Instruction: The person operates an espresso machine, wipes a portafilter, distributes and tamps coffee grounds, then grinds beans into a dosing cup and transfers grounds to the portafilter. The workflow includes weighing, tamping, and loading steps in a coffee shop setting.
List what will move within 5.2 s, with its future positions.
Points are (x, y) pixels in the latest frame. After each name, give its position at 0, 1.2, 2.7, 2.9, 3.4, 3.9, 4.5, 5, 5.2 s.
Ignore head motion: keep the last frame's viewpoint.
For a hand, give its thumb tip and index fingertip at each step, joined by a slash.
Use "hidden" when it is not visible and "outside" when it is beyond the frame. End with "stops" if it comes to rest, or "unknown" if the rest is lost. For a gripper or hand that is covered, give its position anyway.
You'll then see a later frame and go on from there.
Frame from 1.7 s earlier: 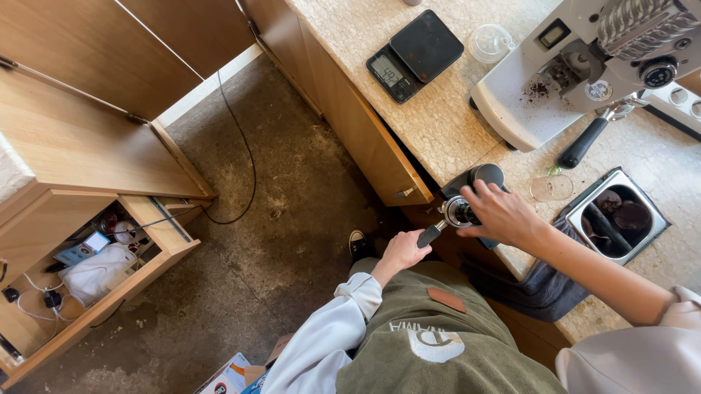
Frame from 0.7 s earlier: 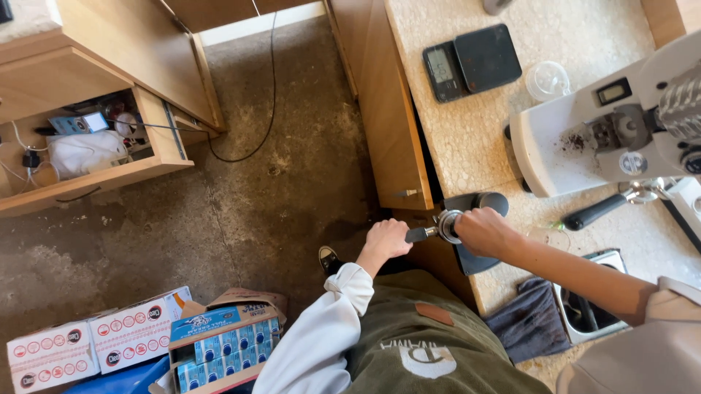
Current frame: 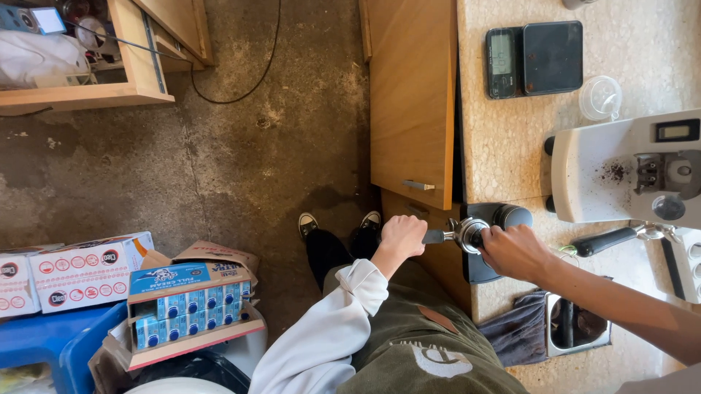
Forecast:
black-handled portafilter: (451, 235) (448, 231) outside outside outside outside outside outside outside
black and steel tamper: (475, 235) (518, 255) (510, 249) stops
left hand: (416, 240)/(415, 240) (419, 242)/(413, 238) outside outside outside outside outside outside outside
right hand: (484, 250)/(492, 240) (522, 265)/(548, 262) outside outside outside outside outside outside outside

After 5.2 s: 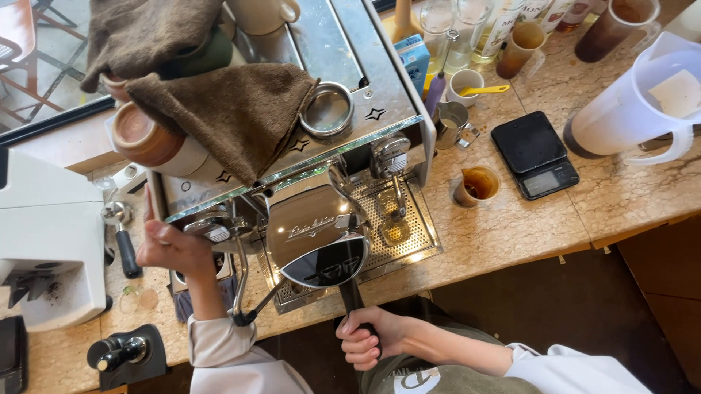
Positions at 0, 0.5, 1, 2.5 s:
left hand: (148, 224)/(144, 194) (149, 229)/(145, 187) (151, 222)/(144, 185) (173, 209)/(159, 186)
right hand: (347, 335)/(369, 331) (465, 264)/(470, 243) (461, 191)/(500, 172) (316, 280)/(326, 248)

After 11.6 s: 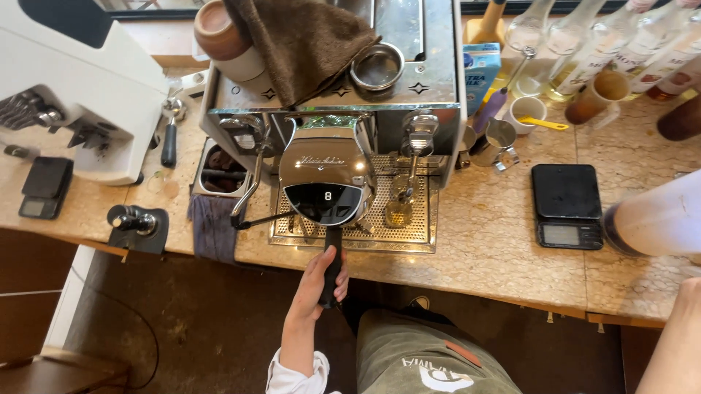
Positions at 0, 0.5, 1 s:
left hand: (333, 247)/(346, 257) (333, 250)/(347, 261) (314, 316)/(318, 280)

